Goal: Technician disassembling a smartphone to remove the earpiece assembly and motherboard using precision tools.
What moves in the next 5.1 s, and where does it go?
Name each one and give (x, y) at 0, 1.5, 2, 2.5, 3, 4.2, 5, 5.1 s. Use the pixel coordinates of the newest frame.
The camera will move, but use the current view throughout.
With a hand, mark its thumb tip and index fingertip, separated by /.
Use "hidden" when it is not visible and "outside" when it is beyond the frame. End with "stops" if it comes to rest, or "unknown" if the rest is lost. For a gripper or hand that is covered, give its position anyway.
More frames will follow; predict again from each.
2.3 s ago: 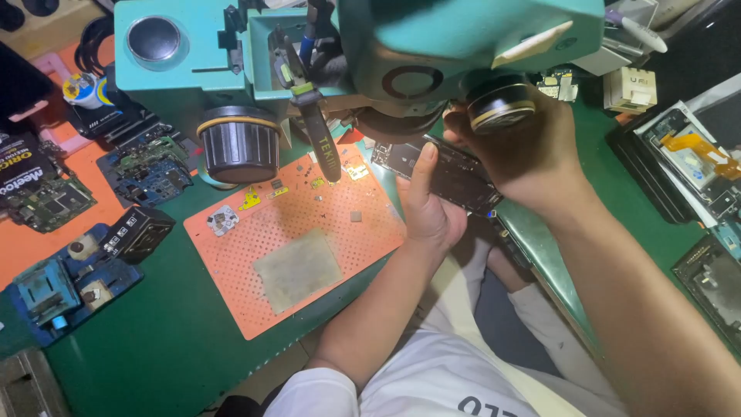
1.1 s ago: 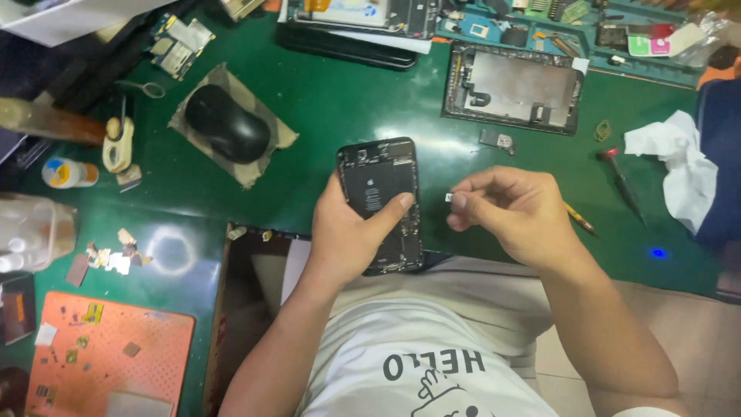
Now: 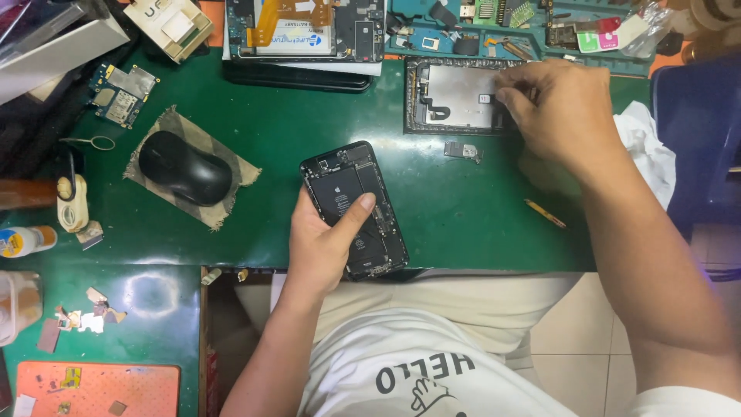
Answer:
opened black iPhone body: (354, 210) (398, 215) (400, 210) (476, 197) (439, 150) (454, 160) (433, 160) (433, 158)
phone motherboard: (373, 189) (417, 196) (409, 193) (446, 204) (405, 186) hidden (404, 199) (404, 198)
left hand: (367, 197)/(348, 175) (412, 218)/(389, 192) (375, 207)/(376, 186) (407, 259)/(428, 196) (401, 244)/(391, 182) (405, 258)/(401, 200) (397, 257)/(384, 196) (398, 257)/(383, 196)
right hand: (504, 91)/(499, 81) (549, 271)/(509, 229) (467, 254)/(490, 200) (522, 150)/(529, 93) (420, 369)/(452, 362) (405, 360)/(438, 340) (401, 366)/(437, 348) (400, 366)/(439, 349)

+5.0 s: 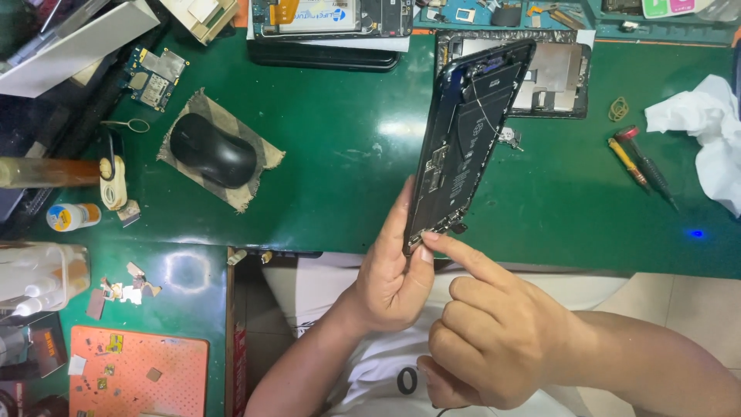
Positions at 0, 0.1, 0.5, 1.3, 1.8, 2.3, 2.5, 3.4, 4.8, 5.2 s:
opened black iPhone body: (467, 142) (466, 141) (478, 149) (489, 162) (453, 157) (469, 185) (469, 184) (469, 188) (454, 223) (467, 225)
phone motherboard: (433, 185) (432, 184) (442, 190) (422, 183) (410, 179) (442, 203) (442, 202) hidden (439, 209) (462, 206)
left hand: (423, 247)/(411, 182) (424, 247)/(410, 182) (429, 254)/(420, 189) (433, 259)/(428, 200) (409, 233)/(398, 175) (425, 251)/(427, 194) (424, 251)/(425, 193) (431, 259)/(434, 199) (421, 224)/(440, 196) (463, 222)/(476, 183)
right hand: (421, 362)/(462, 345) (420, 362)/(464, 347) (436, 358)/(469, 338) (426, 353)/(459, 331) (494, 291)/(502, 291) (468, 212)/(467, 173) (467, 204)/(472, 175) (472, 204)/(482, 175) (618, 171)/(632, 158) (673, 187)/(679, 176)

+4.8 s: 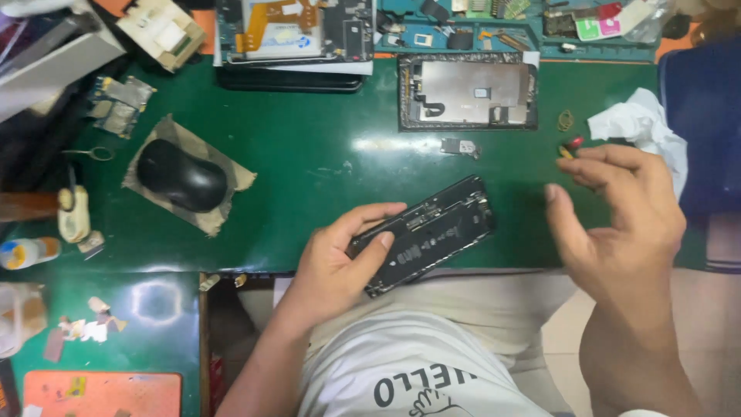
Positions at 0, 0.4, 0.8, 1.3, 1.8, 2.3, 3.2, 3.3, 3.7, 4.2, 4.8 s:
opened black iPhone body: (421, 235) (436, 235) (436, 238) stops
phone motherboard: (405, 222) (429, 218) stops
thin yellow screwdriver: (567, 155) (567, 155) (582, 162) (535, 184) (436, 213) (428, 213) (592, 220) (576, 221) (657, 113) (572, 97) (557, 114)
dark screwdriver with red cap: (578, 145) (578, 145) (578, 145) (578, 145) (578, 145) (578, 145) (598, 201) (582, 187) (607, 120) (602, 125) (595, 132)
left hand: (386, 238)/(403, 210) (426, 234)/(436, 196) (415, 272)/(423, 212) (420, 269)/(415, 227) (419, 275)/(410, 223) (417, 272)/(407, 225) (427, 274)/(418, 228) (427, 276)/(418, 229) (425, 283)/(418, 234) (408, 288)/(396, 209) (412, 277)/(407, 221)
right hand: (558, 179)/(567, 167) (612, 190)/(616, 180) (594, 188)/(596, 182) (545, 218)/(544, 193) (438, 217)/(451, 211) (434, 215)/(440, 214) (587, 211)/(586, 205) (567, 206)/(565, 200) (638, 117)/(653, 130) (565, 113)/(604, 100) (514, 207)/(506, 197)

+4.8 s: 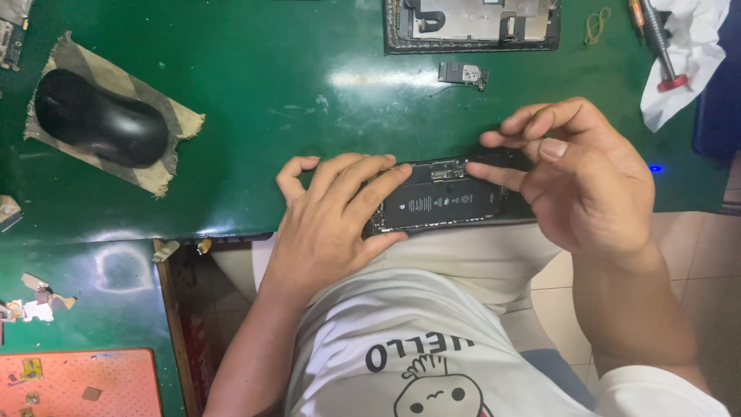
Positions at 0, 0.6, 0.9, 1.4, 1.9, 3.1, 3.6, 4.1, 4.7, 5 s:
opened black iPhone body: (438, 195) (438, 195) (438, 195) (438, 195) (438, 195) (438, 195) (438, 195) (426, 182) (347, 122) (350, 112)
phone motherboard: (425, 174) (425, 174) (425, 174) (416, 174) (415, 174) (422, 170) (545, 119) (583, 110) (595, 101) (600, 100)
left hand: (409, 237)/(404, 171) (425, 252)/(400, 153) (425, 183)/(441, 127) (375, 225)/(370, 196) (391, 230)/(383, 221) (369, 227)/(372, 224) (417, 236)/(397, 195) (417, 226)/(418, 160) (334, 181)/(327, 107) (341, 171)/(329, 98)
right hand: (541, 151)/(533, 138) (508, 161)/(509, 142) (487, 182)/(492, 148) (449, 183)/(451, 158) (446, 180)/(446, 159) (456, 175)/(457, 156) (585, 142)/(616, 121) (617, 136)/(640, 126) (633, 135)/(656, 125) (639, 135)/(663, 125)

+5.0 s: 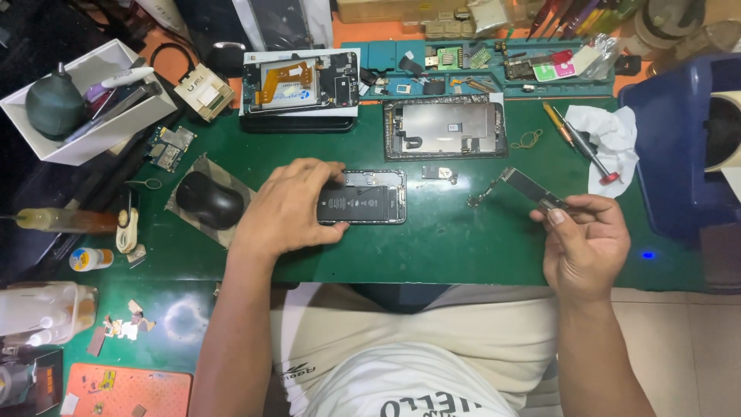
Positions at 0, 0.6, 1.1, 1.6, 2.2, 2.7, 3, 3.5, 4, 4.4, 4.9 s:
opened black iPhone body: (355, 197) (361, 204) (362, 203) (364, 202) (363, 202) (363, 195) (374, 189) (352, 181) (339, 162) (327, 161) (327, 161)
phone motherboard: (533, 189) (502, 208) (504, 210) (485, 213) (477, 218) (500, 63) (486, 74) (479, 80) (480, 78) (482, 95) (449, 109)
left hand: (342, 231)/(337, 186) (358, 235)/(351, 175) (359, 235)/(354, 174) (354, 238)/(355, 168) (358, 233)/(351, 168) (361, 224)/(359, 165) (374, 216)/(377, 154) (350, 203)/(357, 147) (348, 185)/(344, 137) (475, 125)/(485, 67) (447, 120)/(458, 95)
right hand: (555, 210)/(573, 203) (532, 218)/(547, 207) (533, 220)/(546, 207) (512, 222)/(523, 206) (504, 227)/(505, 211) (516, 82)/(531, 63) (503, 87)/(525, 74) (497, 91)/(519, 83) (493, 93)/(517, 85) (491, 108)/(517, 96) (485, 120)/(462, 139)

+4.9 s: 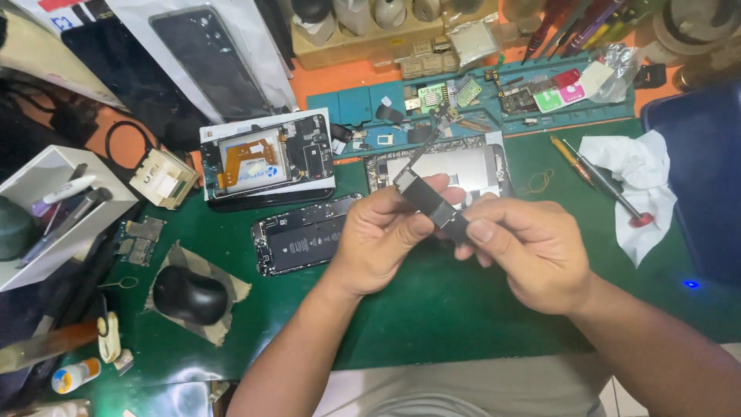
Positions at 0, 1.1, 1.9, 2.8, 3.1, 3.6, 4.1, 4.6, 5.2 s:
phone motherboard: (433, 205) (425, 207) (427, 213) (460, 233) (470, 240) (457, 243) (451, 251) stops
left hand: (432, 222)/(441, 185) (413, 214)/(433, 181) (413, 227)/(441, 194) (445, 242)/(457, 216) (457, 256)/(458, 221) (444, 232)/(446, 206) (436, 216)/(440, 214) (433, 215)/(441, 226) (425, 215)/(440, 223)
right hand: (480, 219)/(455, 238) (450, 253)/(449, 233) (445, 265)/(456, 243) (478, 242)/(483, 243) (480, 218)/(482, 239) (457, 224)/(461, 246) (457, 235)/(458, 253) (456, 240)/(466, 257) (457, 237)/(464, 252)

